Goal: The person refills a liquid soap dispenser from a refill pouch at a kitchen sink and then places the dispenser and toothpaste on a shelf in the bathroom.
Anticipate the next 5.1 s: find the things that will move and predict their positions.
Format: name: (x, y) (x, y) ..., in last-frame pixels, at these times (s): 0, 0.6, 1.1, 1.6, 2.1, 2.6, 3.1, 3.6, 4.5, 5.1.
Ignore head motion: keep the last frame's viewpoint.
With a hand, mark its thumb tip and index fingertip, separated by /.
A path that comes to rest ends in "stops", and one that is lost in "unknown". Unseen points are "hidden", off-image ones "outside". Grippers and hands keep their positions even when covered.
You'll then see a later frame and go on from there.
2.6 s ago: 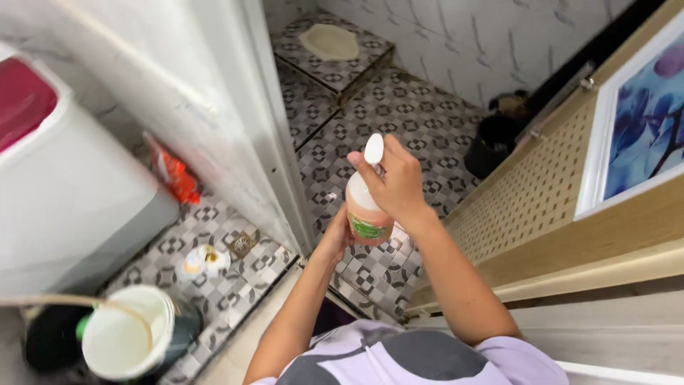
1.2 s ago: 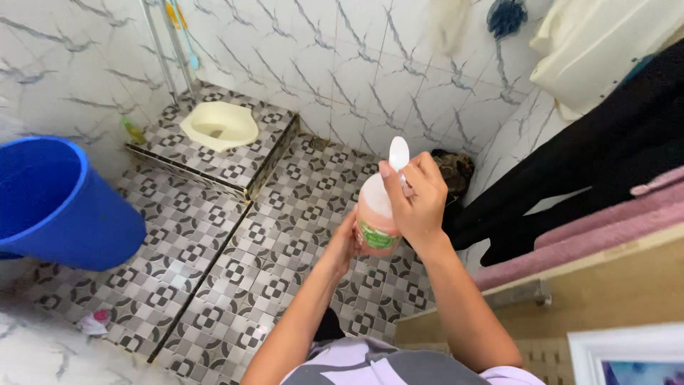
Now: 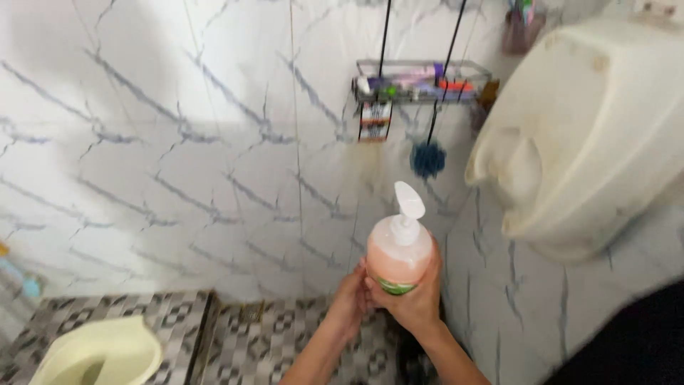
peach soap pump bottle: (399, 251) (507, 34) outside outside outside outside (411, 54) stops
flattened purple and white Pepsodent toothpaste tube: (383, 86) (383, 86) (383, 86) (383, 86) (383, 86) (383, 86) (383, 86) (333, 90) (304, 82) (363, 132)
left hand: (361, 259)/(384, 264) (436, 53)/(451, 58) outside outside outside (453, 19)/outside (379, 137)/(380, 121) (348, 149)/(344, 128) (342, 149)/(349, 126) (369, 183)/(376, 169)
right hand: (368, 280)/(422, 233) (449, 53)/(537, 8) outside outside outside (464, 13)/outside (415, 127)/(414, 118) (364, 133)/(363, 136) (360, 113)/(360, 111) (409, 189)/(412, 181)

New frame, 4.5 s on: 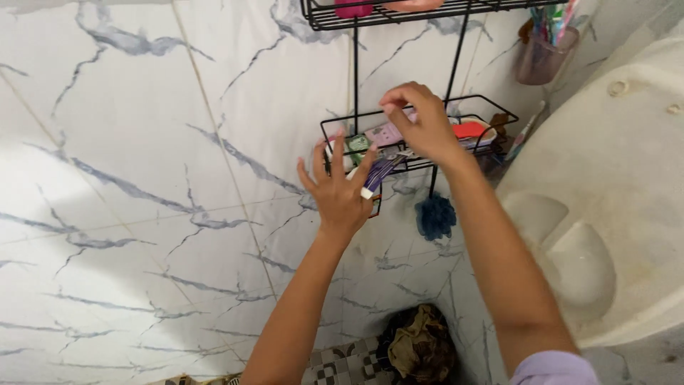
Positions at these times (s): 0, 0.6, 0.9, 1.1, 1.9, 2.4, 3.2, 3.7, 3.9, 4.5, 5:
flattened purple and white Pepsodent toothpaste tube: (381, 171) (478, 251) (581, 312) outside hidden hidden hidden hidden hidden hidden hidden
left hand: (361, 176)/(375, 146) (427, 245)/(439, 225) (518, 289)/(523, 300) (618, 353)/(621, 374) unknown
right hand: (383, 116)/(382, 110) (486, 248)/(493, 239) (597, 311)/(613, 301) outside unknown

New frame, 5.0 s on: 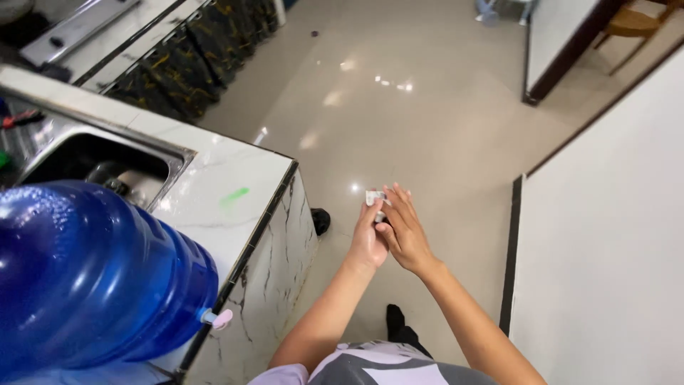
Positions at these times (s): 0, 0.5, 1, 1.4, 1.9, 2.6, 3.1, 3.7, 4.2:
flattened purple and white Pepsodent toothpaste tube: (376, 204) (280, 164) (240, 165) (211, 119) stops
black curtain with gold marbling: hidden hidden hidden hidden hidden (104, 25) (104, 25) (104, 25) (224, 118)
left hand: (377, 199)/(380, 192) (278, 149)/(261, 159) (229, 147)/(220, 171) (228, 86)/(210, 101) (212, 52)/(203, 58) (156, 66)/(145, 75) (158, 63)/(151, 69) (177, 61)/(171, 60) (245, 141)/(255, 146)
right hand: (376, 227)/(376, 200) (326, 125)/(313, 122) (257, 108)/(248, 112) (227, 73)/(219, 86) (185, 50)/(183, 68) (136, 67)/(136, 83) (114, 77)/(120, 90) (140, 68)/(142, 79) (219, 103)/(224, 103)

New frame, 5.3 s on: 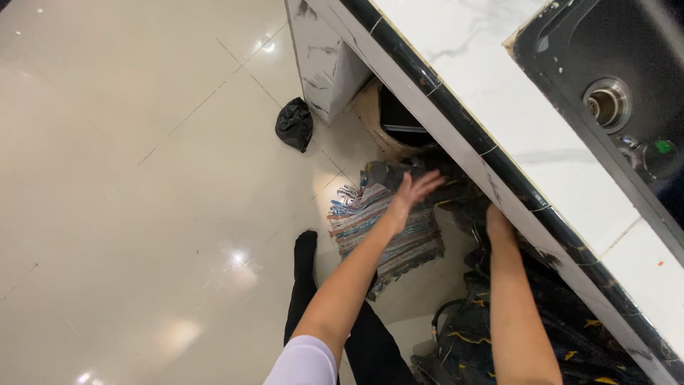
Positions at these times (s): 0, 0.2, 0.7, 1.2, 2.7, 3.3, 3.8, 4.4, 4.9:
black curtain with gold marbling: (470, 203) (470, 217) (565, 299) stops
round tan storage basket: (390, 120) (390, 120) (390, 120) (397, 188) (390, 202) (395, 224) (410, 224) (411, 222) (416, 216)
green toothpaste carton: hidden hidden hidden (399, 157) (355, 165) (378, 231) (402, 261) (437, 228) (423, 200)
green and white Ciptadent toothpaste tube: hidden hidden hidden hidden hidden hidden (380, 203) (380, 203) (376, 185)
left hand: (406, 171)/(438, 169) (394, 165)/(412, 156) (413, 193)/(407, 167) (398, 219)/(405, 196) (345, 223)/(348, 194) (344, 247)/(353, 226) (388, 253)/(384, 235) (372, 242)/(363, 225) (362, 241)/(351, 219)
right hand: (492, 185)/(495, 183) (490, 196)/(495, 193) (410, 184)/(420, 173) (389, 236)/(394, 229) (381, 179)/(375, 145) (385, 237)/(403, 221) (402, 275)/(419, 262) (437, 246)/(458, 218) (381, 218)/(376, 197)

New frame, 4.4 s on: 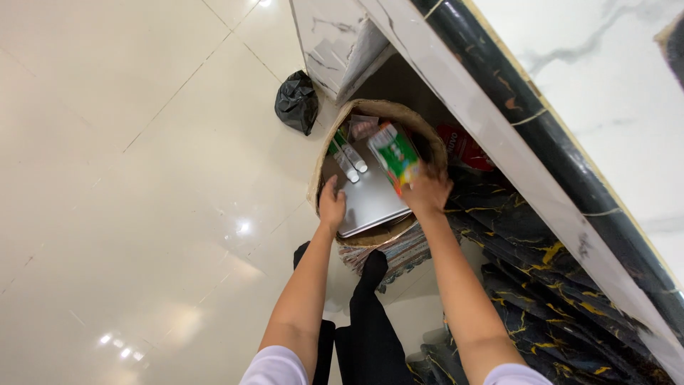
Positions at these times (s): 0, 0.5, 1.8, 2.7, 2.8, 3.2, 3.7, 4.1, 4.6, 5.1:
black curtain with gold marbling: (513, 230) (513, 230) (513, 230) (513, 230) (513, 230) (513, 230) (513, 230) (513, 230) (494, 126) (463, 53)
round tan storage basket: (378, 173) (380, 159) (378, 151) (382, 147) (385, 144) (391, 141) (376, 103) (377, 86) outside outside
green toothpaste carton: (395, 156) (383, 130) (383, 130) (383, 130) (383, 130) (383, 130) (383, 130) hidden hidden hidden
green and white Ciptadent toothpaste tube: (351, 153) (347, 140) (355, 166) (338, 179) (343, 179) (351, 173) (361, 131) (365, 119) (401, 84) (378, 5)
left hand: (342, 191)/(333, 177) (329, 182)/(320, 160) (346, 180)/(337, 165) (329, 190)/(331, 177) (334, 186)/(336, 173) (343, 177)/(347, 168) (353, 140)/(356, 126) (356, 127)/(361, 116) (406, 91)/(393, 83) (395, 2)/(382, 9)
right hand: (399, 187)/(418, 161) (351, 173)/(347, 154) (372, 179)/(377, 173) (361, 215)/(361, 214) (362, 214)/(363, 212) (361, 213)/(362, 209) (382, 141)/(376, 134) (419, 109)/(404, 110) (473, 99)/(490, 113) outside

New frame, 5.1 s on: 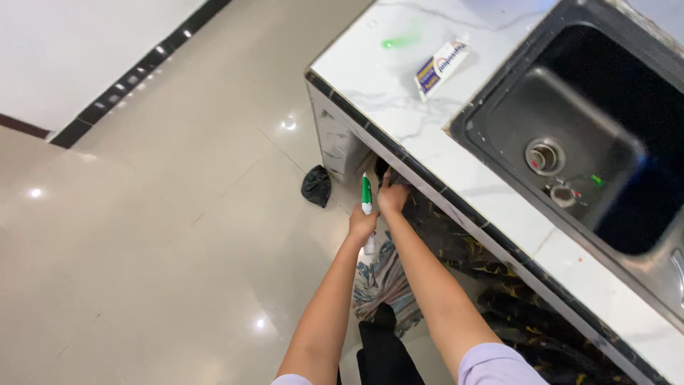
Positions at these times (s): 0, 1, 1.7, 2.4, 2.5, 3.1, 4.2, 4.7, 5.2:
black curtain with gold marbling: (438, 230) (411, 145) (411, 145) hidden hidden hidden hidden hidden hidden
green and white Ciptadent toothpaste tube: (367, 209) (220, 138) outside outside outside outside outside outside outside
left hand: (378, 209)/(370, 209) (227, 161)/(239, 172) (108, 6)/(120, 20) outside outside outside outside outside outside
right hand: (386, 170)/(399, 173) (211, 100)/(213, 104) outside outside outside outside outside outside outside

